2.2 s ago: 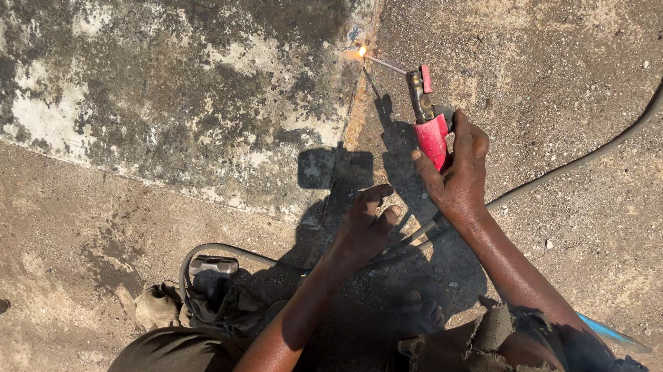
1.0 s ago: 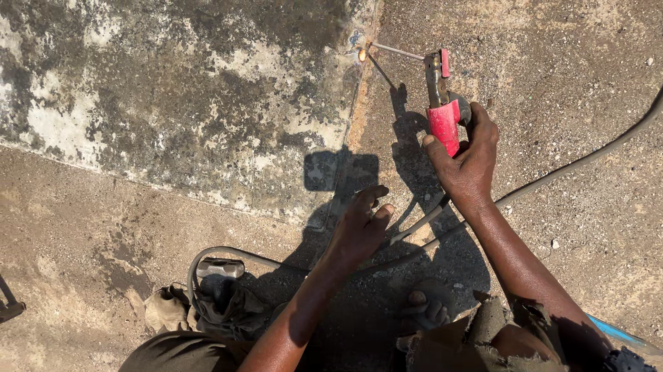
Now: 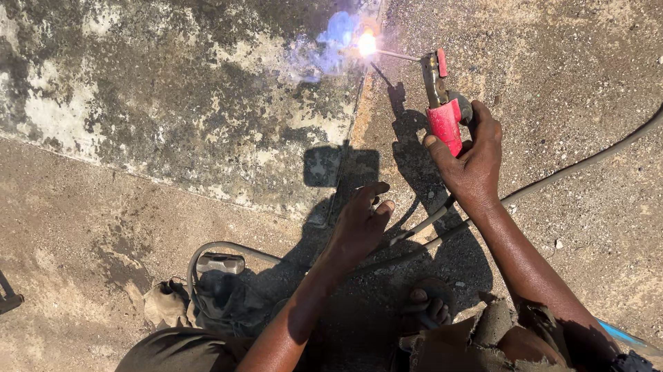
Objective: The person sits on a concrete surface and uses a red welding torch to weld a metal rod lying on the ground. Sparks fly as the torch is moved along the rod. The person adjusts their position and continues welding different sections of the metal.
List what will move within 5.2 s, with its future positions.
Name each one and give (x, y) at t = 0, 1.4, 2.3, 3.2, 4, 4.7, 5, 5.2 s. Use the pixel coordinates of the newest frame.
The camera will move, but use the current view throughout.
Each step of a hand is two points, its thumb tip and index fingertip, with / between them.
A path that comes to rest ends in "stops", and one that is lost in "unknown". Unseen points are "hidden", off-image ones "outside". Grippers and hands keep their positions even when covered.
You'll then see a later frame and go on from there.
red welding torch (electrode holder): (441, 110) (438, 104) (432, 106) (423, 104) stops
right hand: (429, 140)/(478, 101) (427, 134)/(475, 95) (423, 138)/(470, 97) (417, 136)/(460, 94) (415, 137)/(457, 94) (410, 134)/(453, 92) (415, 135)/(460, 94) (416, 137)/(461, 96)

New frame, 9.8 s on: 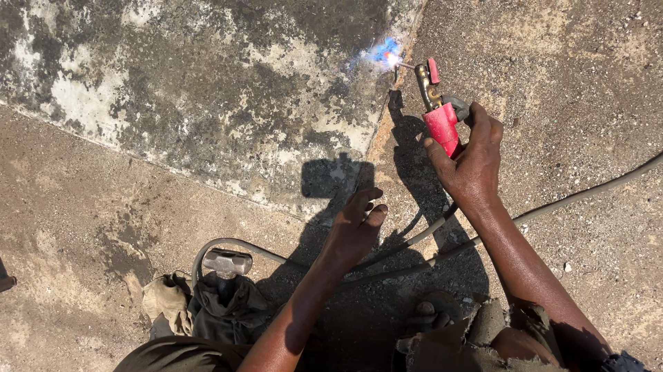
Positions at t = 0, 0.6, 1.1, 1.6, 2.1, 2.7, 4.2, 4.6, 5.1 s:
red welding torch (electrode holder): (439, 113) (441, 112) (448, 109) (441, 110) (459, 105) (458, 127) (448, 111) (455, 109) (447, 109)
right hand: (429, 142)/(478, 102) (431, 144)/(477, 109) (436, 139)/(484, 103) (432, 142)/(478, 106) (449, 129)/(496, 99) (445, 142)/(482, 110) (434, 139)/(483, 106) (440, 136)/(492, 107) (435, 137)/(484, 103)

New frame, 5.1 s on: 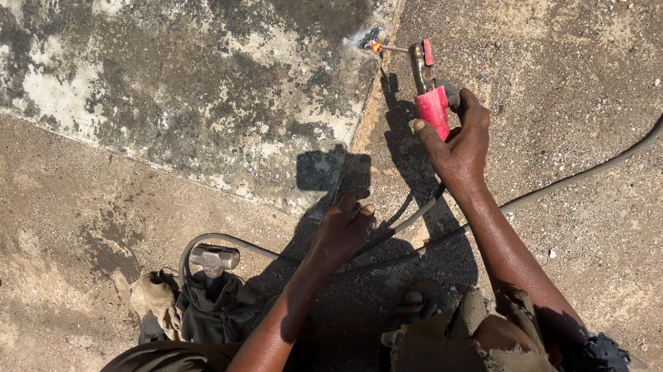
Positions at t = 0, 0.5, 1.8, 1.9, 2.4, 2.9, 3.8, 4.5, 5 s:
red welding torch (electrode holder): (430, 96) (418, 99) (500, 137) (481, 140) (428, 115) (417, 102) (417, 94) stops
left hand: (369, 209)/(366, 192) (369, 210)/(366, 193) (464, 130)/(468, 123) (467, 131)/(465, 116) (414, 121)/(420, 126) (413, 116)/(411, 116) stops
right hand: (418, 125)/(466, 89) (410, 128)/(455, 90) (483, 112)/(488, 118) (471, 109)/(480, 113) (411, 116)/(453, 99) (422, 116)/(454, 101) stops

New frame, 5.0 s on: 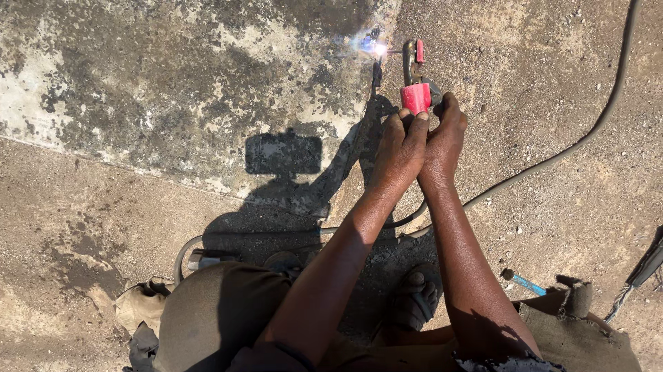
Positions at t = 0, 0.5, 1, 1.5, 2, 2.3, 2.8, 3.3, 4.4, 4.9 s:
red welding torch (electrode holder): (415, 91) (423, 85) (416, 86) (417, 87) (418, 86) (419, 87) (439, 81) (423, 84) stops
left hand: (424, 115)/(410, 116) (436, 115)/(420, 115) (433, 113)/(411, 111) (433, 114)/(415, 115) (434, 114)/(412, 114) (435, 113)/(413, 110) (444, 115)/(421, 113) stops
right hand: (421, 113)/(452, 93) (417, 106)/(459, 89) (424, 109)/(454, 87) (419, 108)/(455, 90) (419, 106)/(456, 88) (418, 106)/(457, 88) (432, 101)/(461, 95) (418, 104)/(458, 91) (414, 106)/(456, 90) (413, 107)/(456, 92)

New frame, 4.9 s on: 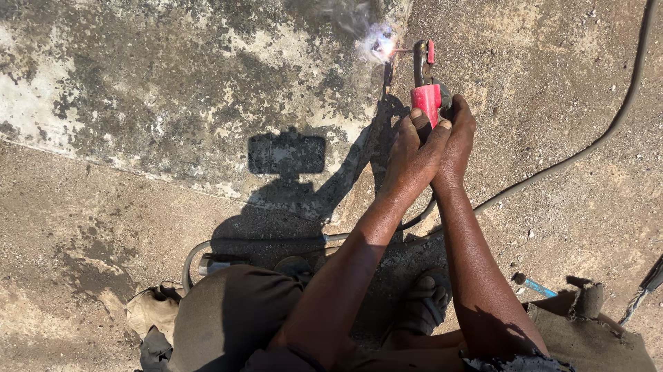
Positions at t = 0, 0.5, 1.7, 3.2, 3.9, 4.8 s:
red welding torch (electrode holder): (426, 92) (441, 86) (429, 90) stops

